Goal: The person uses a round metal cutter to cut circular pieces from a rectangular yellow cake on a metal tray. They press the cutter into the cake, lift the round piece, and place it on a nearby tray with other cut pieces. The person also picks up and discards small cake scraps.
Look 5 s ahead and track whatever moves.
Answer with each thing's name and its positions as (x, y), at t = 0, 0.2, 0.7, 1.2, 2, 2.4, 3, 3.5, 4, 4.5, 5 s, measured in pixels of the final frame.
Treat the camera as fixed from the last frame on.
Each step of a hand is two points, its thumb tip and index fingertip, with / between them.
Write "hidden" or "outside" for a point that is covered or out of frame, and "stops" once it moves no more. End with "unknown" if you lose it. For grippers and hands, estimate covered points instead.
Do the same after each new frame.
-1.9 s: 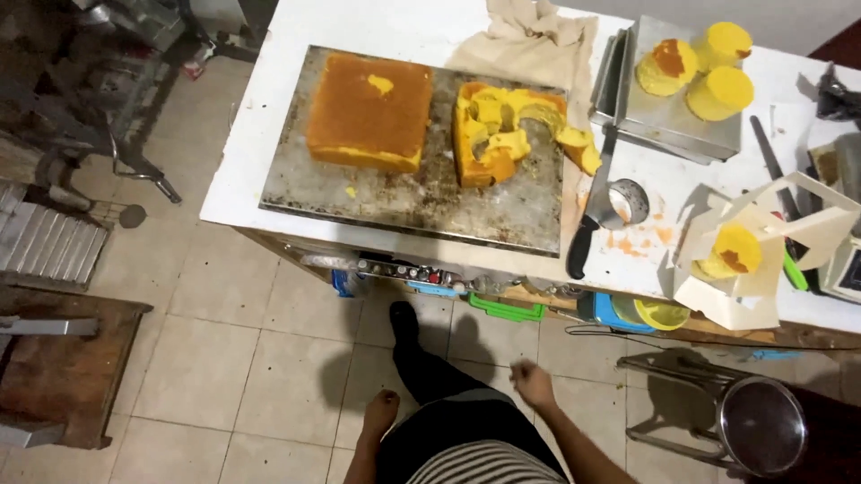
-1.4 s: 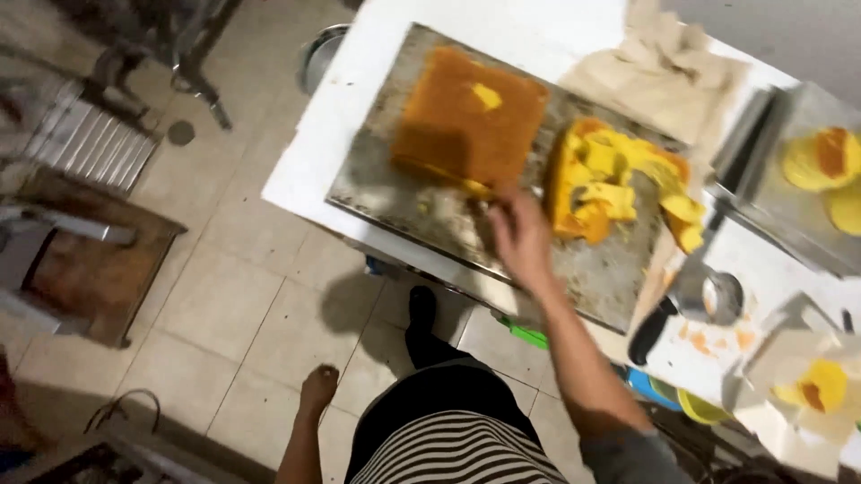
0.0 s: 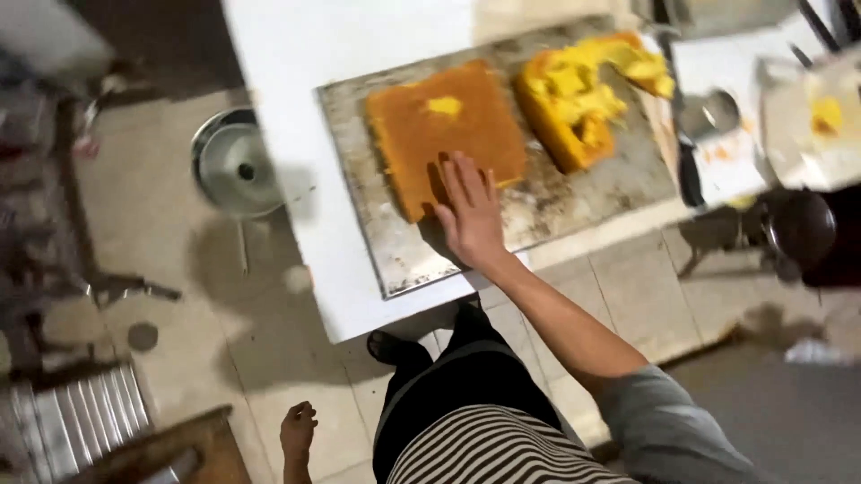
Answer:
round metal ring cutter: (712, 113) (712, 113) (712, 113) (712, 113) (712, 125) (595, 186) (524, 248) (497, 250) (527, 257) (548, 346) (594, 398)
left hand: (306, 405)/(309, 404) (309, 381)/(311, 382) (352, 377)/(351, 384) (397, 343)/(395, 341) (409, 364)/(400, 373) (544, 225)/(526, 215) (538, 249)/(503, 221) (528, 265)/(469, 234) (551, 280)/(510, 237) (574, 369)/(539, 331) (619, 428)/(580, 367)
right hand: (437, 204)/(444, 165) (448, 198)/(466, 154) (465, 196)/(482, 149) (620, 125)/(621, 101) (747, 131)/(737, 131) (626, 176)/(616, 168) (550, 244)/(531, 229) (518, 249)/(499, 227) (543, 264)/(534, 243) (560, 341)/(548, 321) (603, 402)/(590, 381)

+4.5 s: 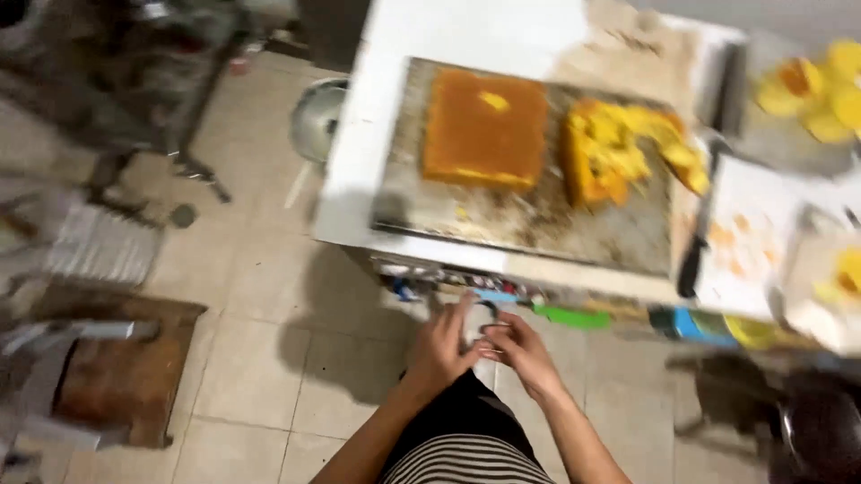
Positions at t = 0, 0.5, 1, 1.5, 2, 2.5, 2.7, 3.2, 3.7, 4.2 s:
round metal ring cutter: (478, 327) (498, 408) (581, 337) (575, 276) (511, 166) (515, 148) (518, 133) (516, 123) stops
left hand: (485, 343)/(471, 295) (506, 444)/(498, 367) (584, 362)/(592, 302) (577, 305)/(576, 246) (523, 204)/(512, 126) (525, 183)/(518, 110) (530, 187)/(512, 101) (497, 114)/(495, 107) (496, 113)/(499, 110) (500, 110)/(502, 105)
right hand: (490, 331)/(492, 317) (505, 418)/(505, 398) (603, 362)/(594, 346) (615, 336)/(606, 328) (576, 248)/(569, 242) (566, 242)/(561, 239) (569, 237)/(564, 236) (561, 152)/(556, 145) (536, 143)/(538, 130) (541, 143)/(544, 130)

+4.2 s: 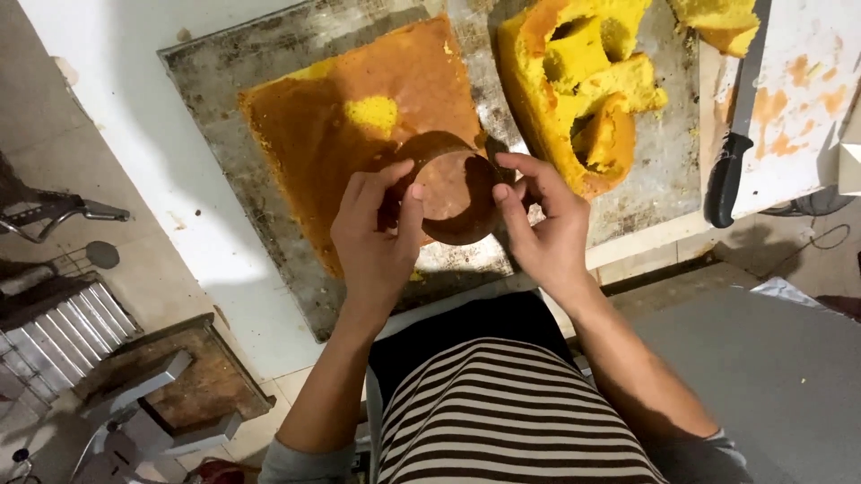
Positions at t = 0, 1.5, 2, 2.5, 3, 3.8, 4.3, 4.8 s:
left hand: (416, 184)/(413, 166) (416, 176)/(420, 169) (405, 172)/(404, 155) (434, 167)/(435, 162) (410, 176)/(443, 151) (398, 196)/(421, 171) (391, 195)/(419, 172) (419, 186)/(419, 174)
right hand: (503, 185)/(500, 159) (504, 174)/(499, 160) (565, 174)/(541, 153) (508, 202)/(505, 178) (518, 214)/(514, 193) (505, 198)/(497, 171) (510, 185)/(503, 156) (516, 196)/(505, 174)

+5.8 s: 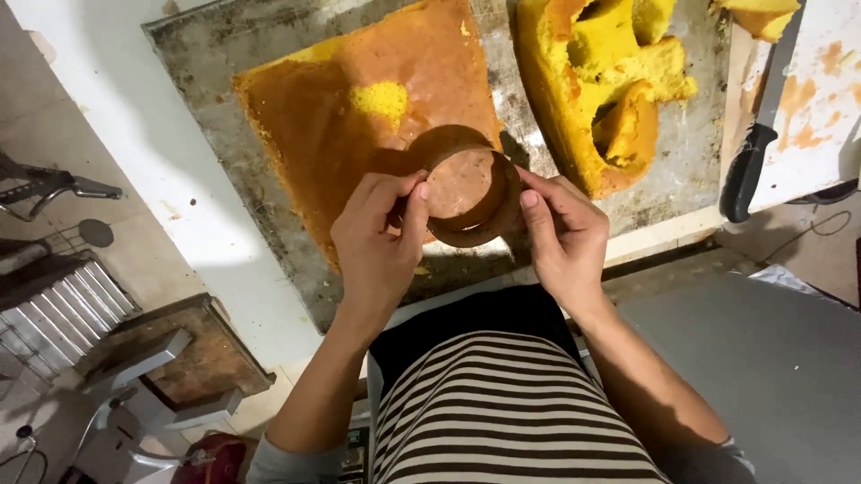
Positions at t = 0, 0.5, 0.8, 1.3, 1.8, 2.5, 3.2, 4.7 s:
left hand: (425, 184)/(429, 180) (436, 179)/(429, 164) (436, 181)/(433, 173) (437, 182)/(433, 179) (436, 186)/(433, 182) (434, 190)/(430, 186) (445, 167)/(431, 153) (428, 203)/(424, 199)
right hand: (529, 192)/(517, 172) (519, 187)/(512, 162) (514, 184)/(506, 158) (516, 180)/(506, 159) (518, 169)/(506, 146) (517, 171)/(507, 154) (543, 190)/(531, 171) (506, 157)/(499, 145)

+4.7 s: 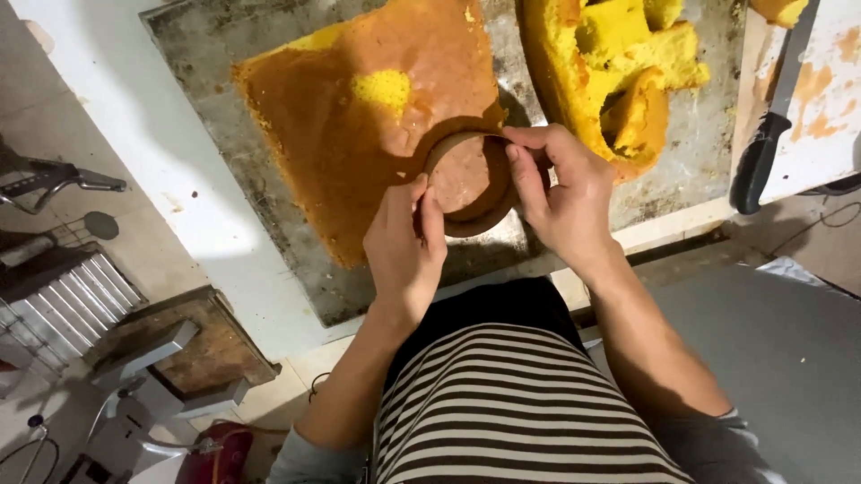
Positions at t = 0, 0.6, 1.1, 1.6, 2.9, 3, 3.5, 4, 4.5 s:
left hand: (430, 192)/(426, 188) (443, 159)/(441, 160) (429, 194)/(426, 194) (458, 158)/(430, 159) (445, 171)/(418, 188) (438, 185)/(420, 211) (433, 187)/(425, 216) (431, 197)/(429, 230) (431, 177)/(425, 206)
right hand: (511, 143)/(503, 131) (532, 174)/(527, 161) (501, 143)/(497, 133) (524, 193)/(532, 206) (527, 166)/(537, 167) (521, 153)/(532, 140) (519, 148)/(519, 148) (507, 139)/(511, 141) (523, 157)/(523, 157)

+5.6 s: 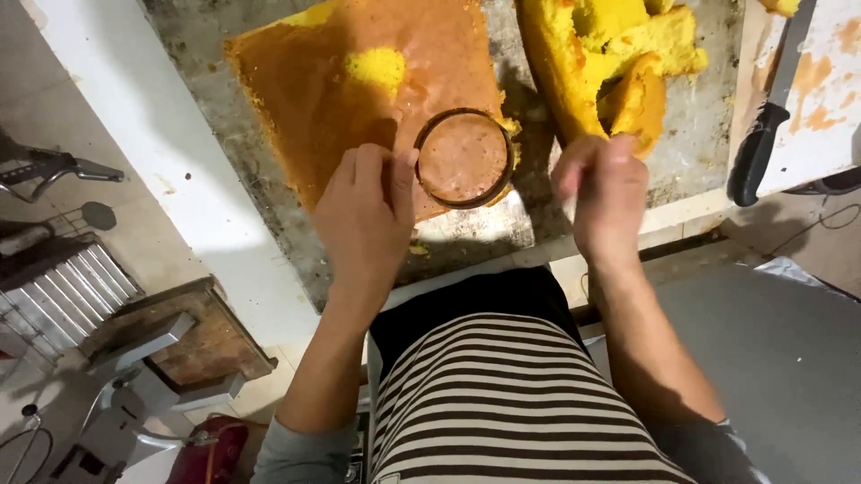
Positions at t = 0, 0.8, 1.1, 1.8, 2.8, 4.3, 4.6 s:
round metal ring cutter: (463, 157) (471, 161) (476, 169) (468, 185) (462, 169) stops
left hand: (416, 153)/(393, 174) (448, 177)/(427, 187) (453, 193)/(440, 210) (417, 223)/(412, 190) (416, 153)/(415, 165) (412, 153)/(414, 153) (412, 153)/(414, 151)
right hand: (637, 136)/(564, 184) (710, 191)/(608, 127) (733, 218)/(629, 143) (553, 220)/(549, 193) (508, 169)/(507, 175) (515, 161)/(509, 168) (512, 163)/(509, 168)

